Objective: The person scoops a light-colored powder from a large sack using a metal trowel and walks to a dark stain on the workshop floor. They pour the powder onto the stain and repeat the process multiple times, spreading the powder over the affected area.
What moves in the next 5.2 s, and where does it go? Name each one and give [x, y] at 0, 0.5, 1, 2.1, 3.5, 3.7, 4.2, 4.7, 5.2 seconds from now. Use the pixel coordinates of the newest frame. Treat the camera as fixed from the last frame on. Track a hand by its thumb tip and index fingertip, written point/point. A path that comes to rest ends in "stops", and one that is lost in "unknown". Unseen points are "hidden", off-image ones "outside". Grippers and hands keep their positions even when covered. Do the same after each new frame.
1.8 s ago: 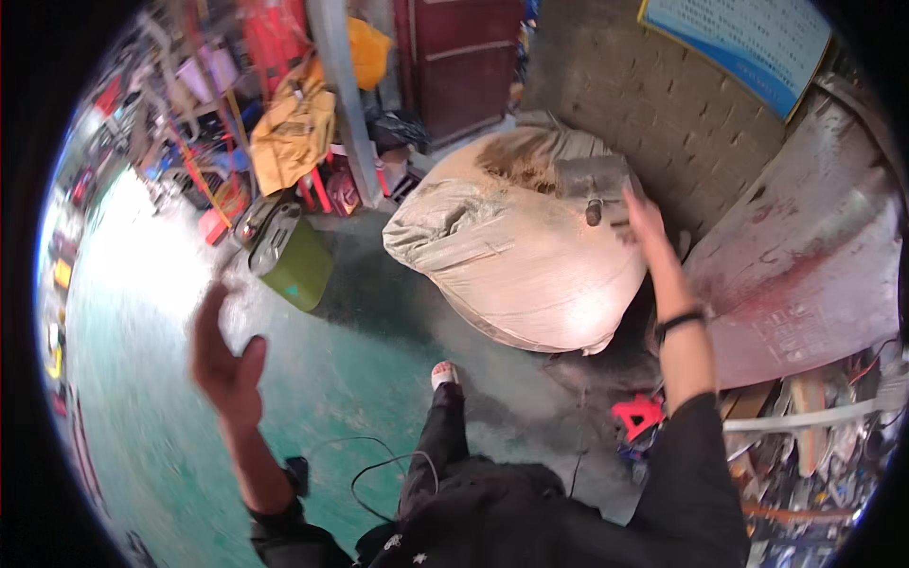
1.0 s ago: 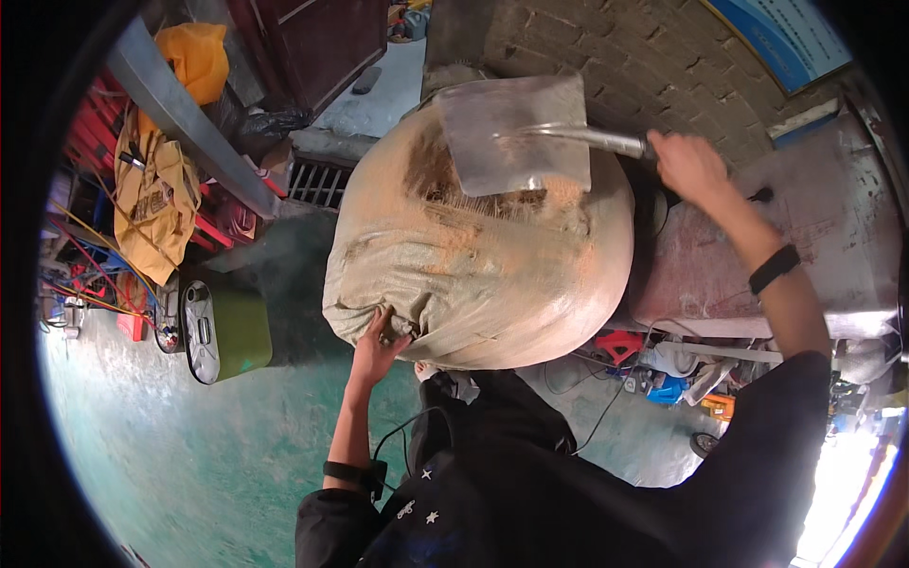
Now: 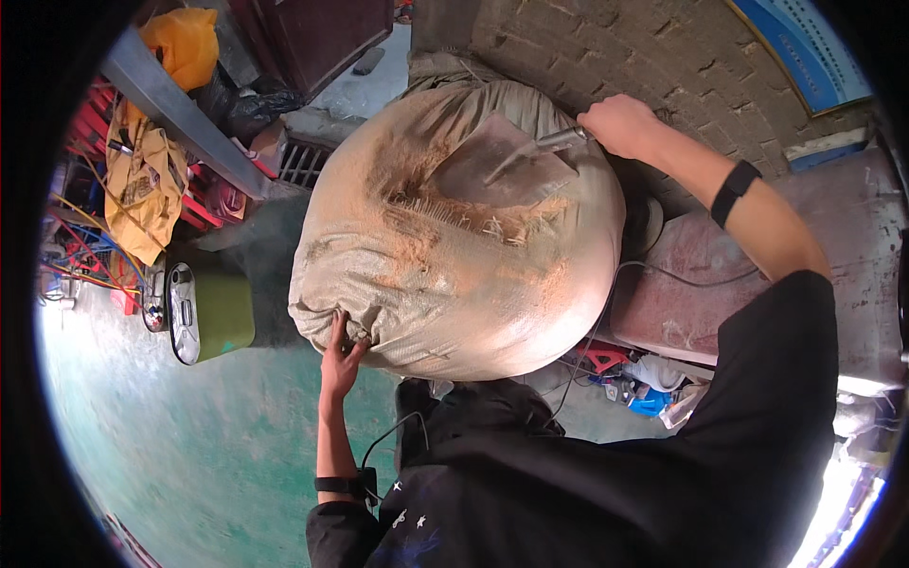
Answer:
short-handled metal shovel: [514, 156] [554, 151] [514, 223] [490, 225] [485, 249] [485, 248] [482, 235] [453, 207] [417, 221]
left hand: [364, 343]/[345, 313] [361, 340]/[345, 309] [364, 343]/[349, 310] [363, 347]/[346, 312] [346, 338]/[336, 309] stops
right hand: [605, 130]/[598, 128] [669, 124]/[668, 110] [635, 171]/[660, 158] [547, 227]/[569, 221] [556, 333]/[576, 320] [559, 344]/[582, 340] [553, 367]/[564, 357] [504, 309]/[513, 319] [478, 349]/[500, 342]

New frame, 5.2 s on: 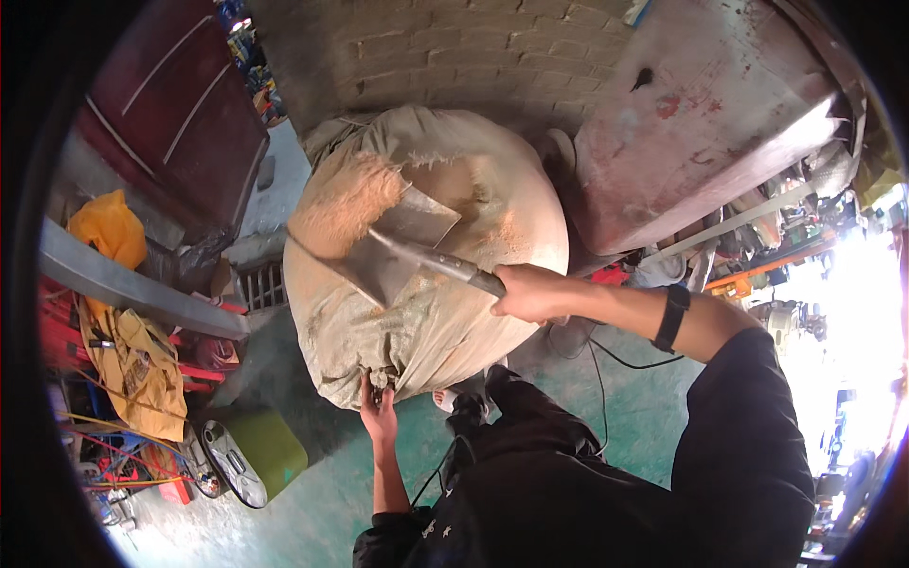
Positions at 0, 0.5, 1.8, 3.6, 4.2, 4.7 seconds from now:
short-handled metal shovel: [393, 243] [448, 309] [711, 515] [785, 483] [801, 474] [808, 470]
left hand: [386, 390]/[367, 371] [374, 387]/[372, 377] [659, 389]/[652, 389] [787, 418]/[783, 417] [820, 430]/[819, 429] [812, 423]/[811, 423]
right hand: [497, 311]/[510, 297] [562, 401]/[555, 379] [686, 533]/[680, 535] [782, 483]/[781, 485] [799, 473]/[798, 475] [807, 468]/[806, 469]

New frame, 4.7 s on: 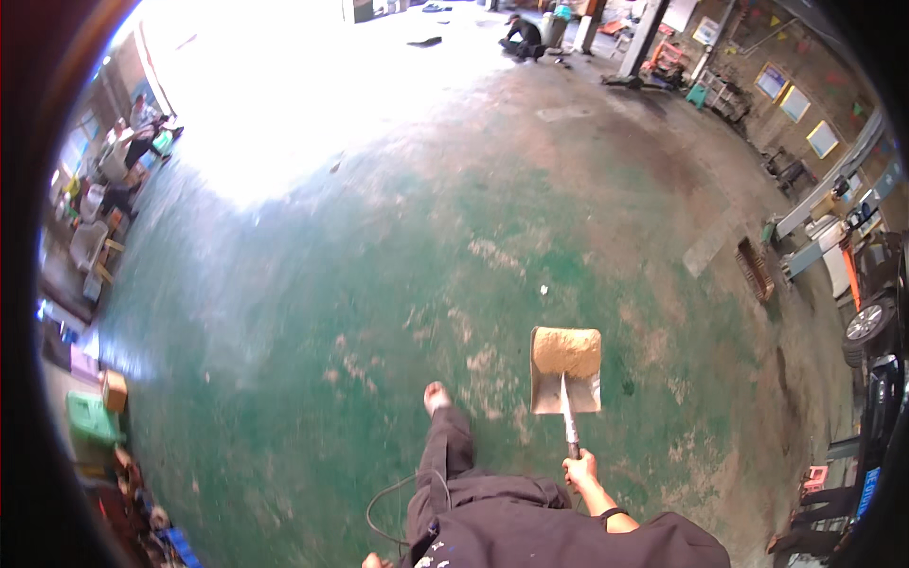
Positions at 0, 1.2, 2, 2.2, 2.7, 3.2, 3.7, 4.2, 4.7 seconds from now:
short-handled metal shovel: [565, 383] [482, 90] [453, 40] [437, 30] [417, 24] [402, 18] [398, 17] [402, 9] [413, 8]
left hand: [368, 527]/[373, 533] [370, 118]/[367, 123] [360, 78]/[362, 82] [360, 52]/[360, 56] [359, 39]/[357, 44] [347, 31]/[346, 34] [360, 21]/[359, 23] [357, 18]/[356, 20] [385, 3]/[383, 5]
right hand: [564, 463]/[569, 461] [476, 107]/[480, 108] [447, 47]/[450, 47] [430, 36]/[432, 36] [410, 28]/[411, 29] [393, 22]/[394, 22] [391, 20]/[393, 21] [392, 11]/[393, 11] [407, 8]/[407, 9]

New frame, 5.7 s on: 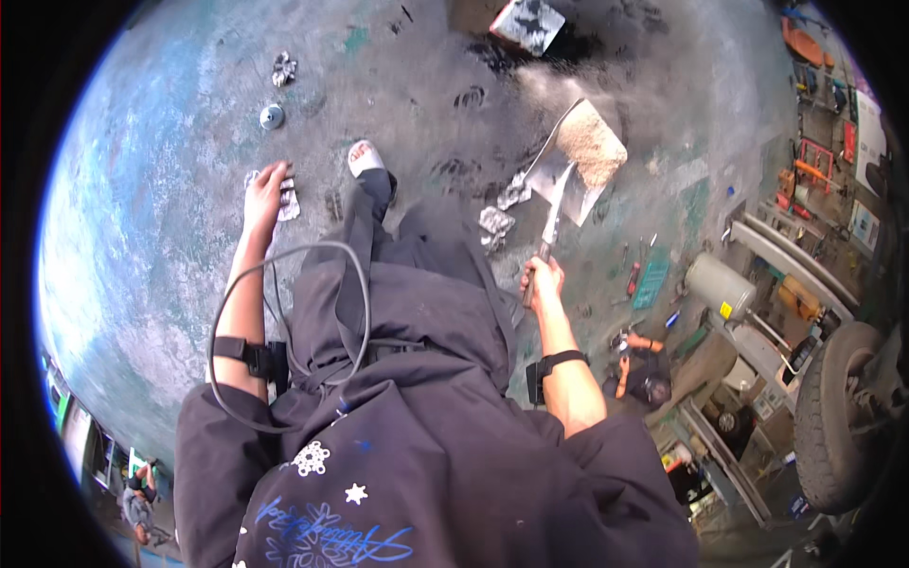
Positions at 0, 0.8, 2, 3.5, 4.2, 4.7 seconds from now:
short-handled metal shovel: [568, 173] [617, 98] [590, 30] [599, 45] [574, 74] [507, 184]
left hand: [283, 166]/[290, 165] [279, 113]/[285, 123] [326, 23]/[332, 35] [412, 81]/[408, 93] [417, 69]/[410, 76] [276, 107]/[271, 114]
right hand: [530, 260]/[534, 258] [575, 154]/[576, 157] [590, 87]/[592, 87] [610, 96]/[613, 94] [571, 128]/[574, 131] [440, 241]/[432, 248]

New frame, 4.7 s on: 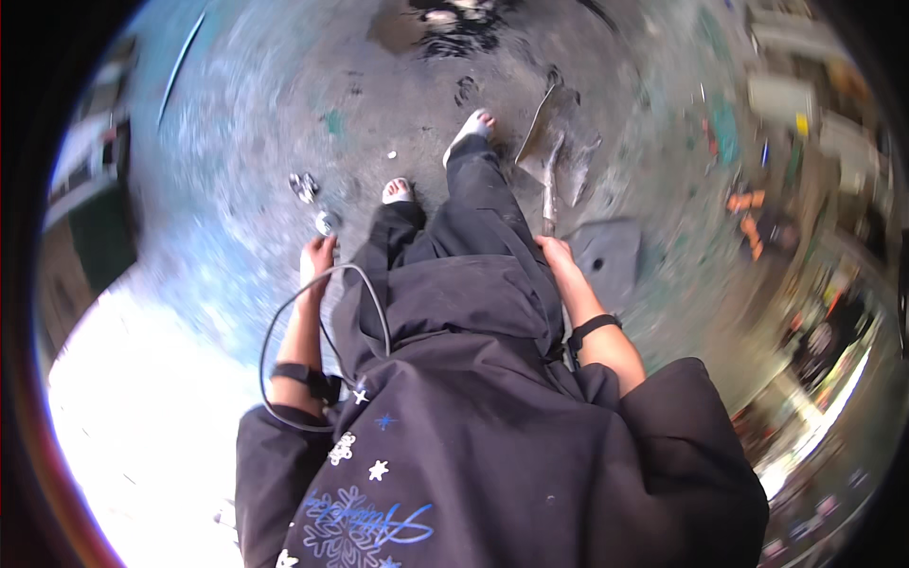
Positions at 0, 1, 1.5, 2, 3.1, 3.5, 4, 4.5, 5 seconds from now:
short-handled metal shovel: [554, 156] [487, 448] [504, 454] [590, 443] [665, 438] [689, 435] [695, 436] [703, 437] [703, 437]
left hand: [334, 235]/[333, 240] [571, 406]/[574, 398] [618, 379]/[613, 375] [657, 394]/[655, 389] [698, 400]/[698, 399] [717, 406]/[716, 404] [724, 410]/[723, 407] [727, 413]/[727, 410] [729, 422]/[728, 420]
right hand: [535, 237]/[534, 246] [465, 438]/[464, 439] [502, 440]/[497, 438] [582, 437]/[583, 437] [659, 441]/[661, 441] [683, 436]/[684, 438] [694, 433]/[694, 433] [703, 435]/[703, 435] [704, 434]/[704, 434]

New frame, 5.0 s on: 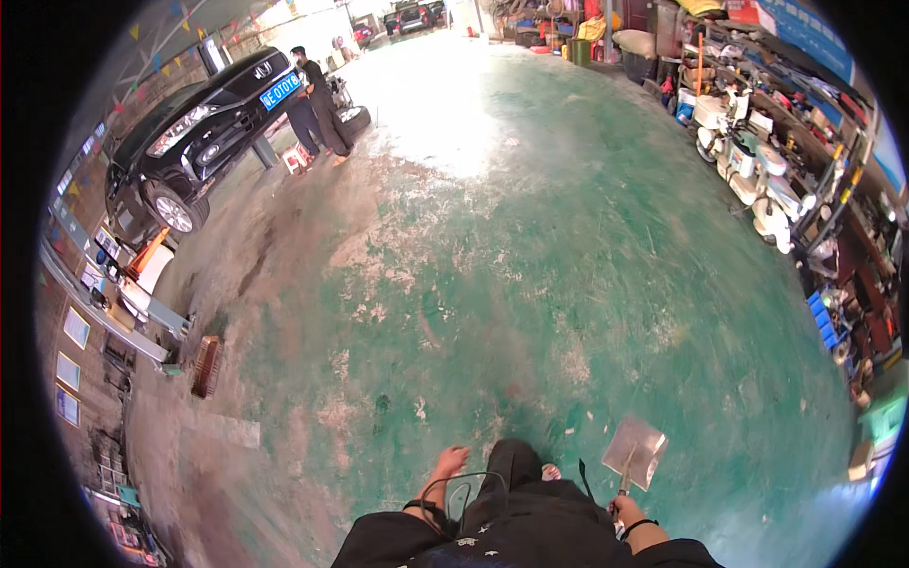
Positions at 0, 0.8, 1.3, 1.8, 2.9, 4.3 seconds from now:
short-handled metal shovel: [632, 457] [659, 241] [655, 171] [636, 126] [619, 65] [636, 24]
left hand: [467, 447]/[467, 452] [578, 152]/[575, 155] [537, 166]/[536, 174] [590, 78]/[590, 82] [583, 48]/[583, 51] [592, 46]/[591, 49]
right hand: [607, 504]/[606, 508] [649, 263]/[649, 270] [646, 186]/[646, 185] [629, 132]/[632, 138] [615, 68]/[616, 68] [644, 18]/[644, 19]

